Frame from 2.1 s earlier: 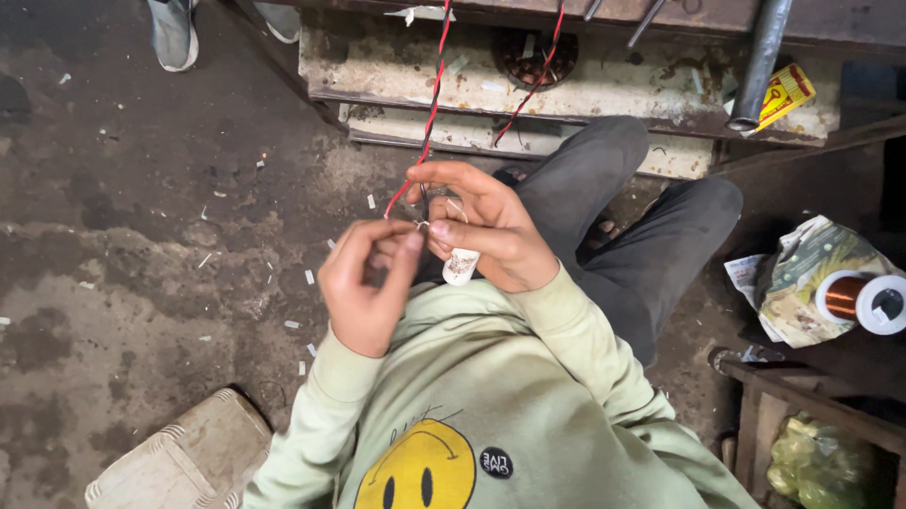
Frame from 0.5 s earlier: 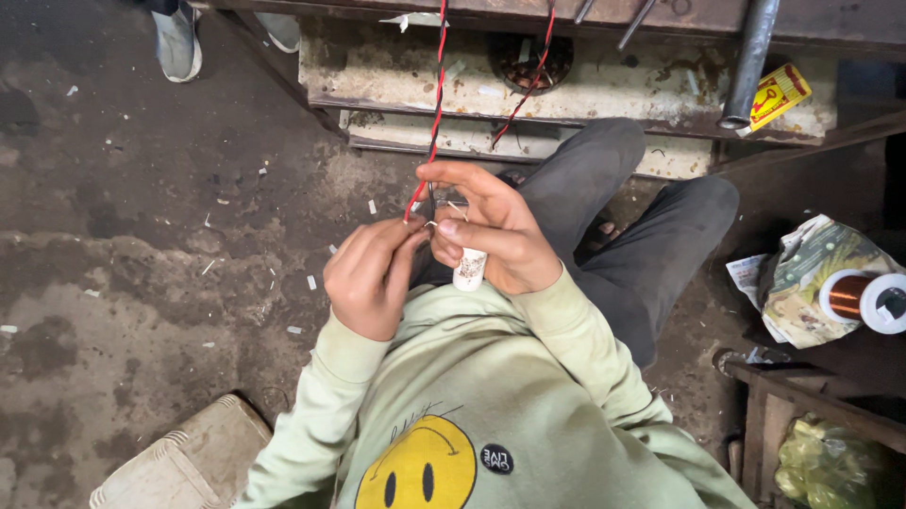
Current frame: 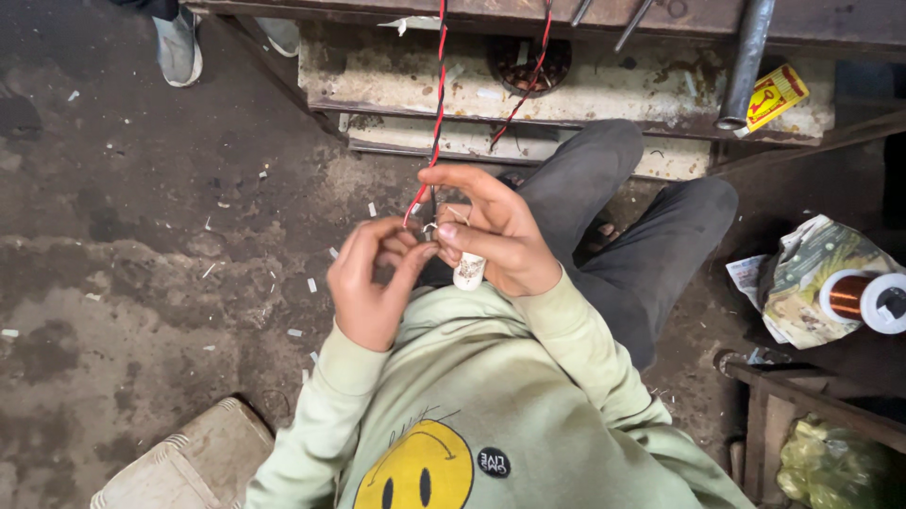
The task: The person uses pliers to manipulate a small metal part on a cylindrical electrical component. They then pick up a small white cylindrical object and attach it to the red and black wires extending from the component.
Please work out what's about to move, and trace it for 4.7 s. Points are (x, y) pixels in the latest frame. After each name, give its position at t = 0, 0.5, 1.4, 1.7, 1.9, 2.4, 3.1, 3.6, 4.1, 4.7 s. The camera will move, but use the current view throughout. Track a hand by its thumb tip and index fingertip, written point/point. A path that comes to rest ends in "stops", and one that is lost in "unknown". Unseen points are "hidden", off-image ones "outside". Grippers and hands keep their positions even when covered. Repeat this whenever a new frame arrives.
white cylindrical capacitor: (469, 270) (467, 258) (462, 254) (470, 226) (450, 239) (440, 250) stops
left hand: (422, 247)/(405, 229) (411, 221)/(429, 237) (408, 227)/(424, 250) (422, 236)/(401, 210) (414, 217)/(404, 202) (412, 246)/(405, 234) (399, 242)/(399, 228) (388, 232)/(392, 210) (401, 225)/(392, 223) (401, 238)/(398, 223)
right hand: (443, 234)/(424, 178) (480, 244)/(422, 169) (441, 215)/(433, 180) (440, 223)/(445, 205) (445, 220)/(450, 210) (438, 232)/(439, 225) (422, 233)/(409, 202) (414, 227)/(412, 215) stops

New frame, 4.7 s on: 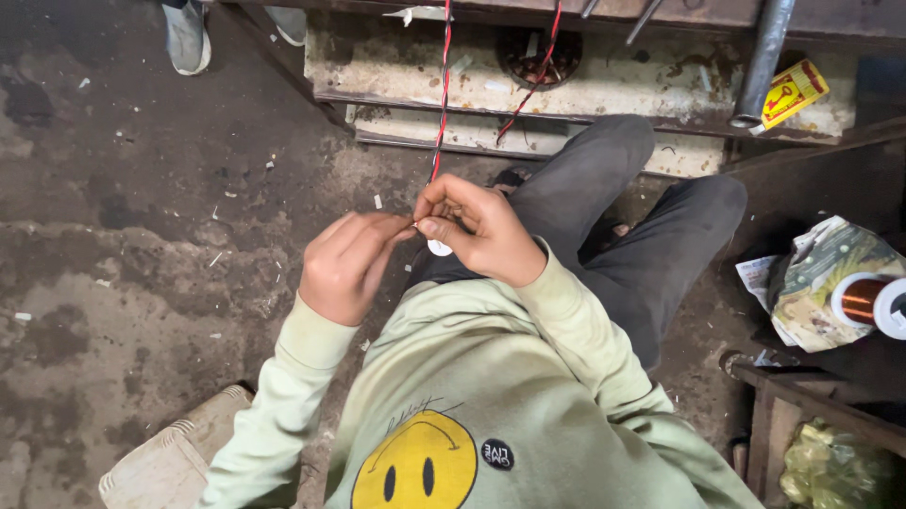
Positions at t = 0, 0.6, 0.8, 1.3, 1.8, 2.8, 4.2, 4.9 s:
white cylindrical capacitor: (439, 246) (442, 249) (441, 249) (443, 249) (443, 246) (443, 250) (443, 248) (464, 235)
red and black twisted wire: (444, 102) (447, 104) (445, 104) (445, 106) (448, 106) (443, 109) (445, 106) (465, 105)
left hand: (403, 237)/(400, 222) (395, 240)/(395, 222) (406, 237)/(399, 233) (406, 244)/(399, 220) (398, 237)/(414, 233) (406, 235)/(409, 235) (398, 227)/(420, 243) (408, 232)/(418, 245)
right hand: (422, 228)/(422, 217) (422, 227)/(422, 217) (422, 229)/(422, 218) (423, 228)/(423, 218) (425, 225)/(425, 217) (425, 230)/(427, 220) (428, 229)/(428, 219) (438, 246)/(432, 220)

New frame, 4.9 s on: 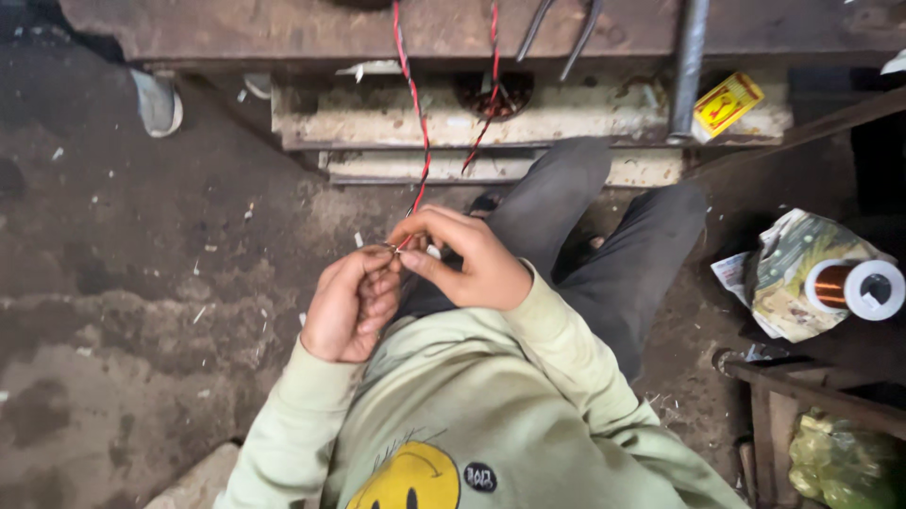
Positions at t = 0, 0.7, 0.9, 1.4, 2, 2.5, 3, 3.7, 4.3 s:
white cylindrical capacitor: (432, 252) (401, 186) (295, 135) outside outside outside outside outside outside
red and black twisted wire: (425, 134) (397, 75) (338, 44) (343, 39) (343, 40) (342, 36) (235, 37) (293, 56) (293, 56)
left hand: (378, 253)/(389, 264) (396, 161)/(376, 113) (282, 108)/(265, 82) outside outside outside (203, 21)/outside (412, 288)/(417, 279) (402, 321)/(399, 290)
right hand: (407, 262)/(399, 237) (417, 146)/(418, 131) (308, 107)/(320, 94) outside outside outside (244, 82)/outside (477, 262)/(472, 245) (467, 291)/(452, 242)

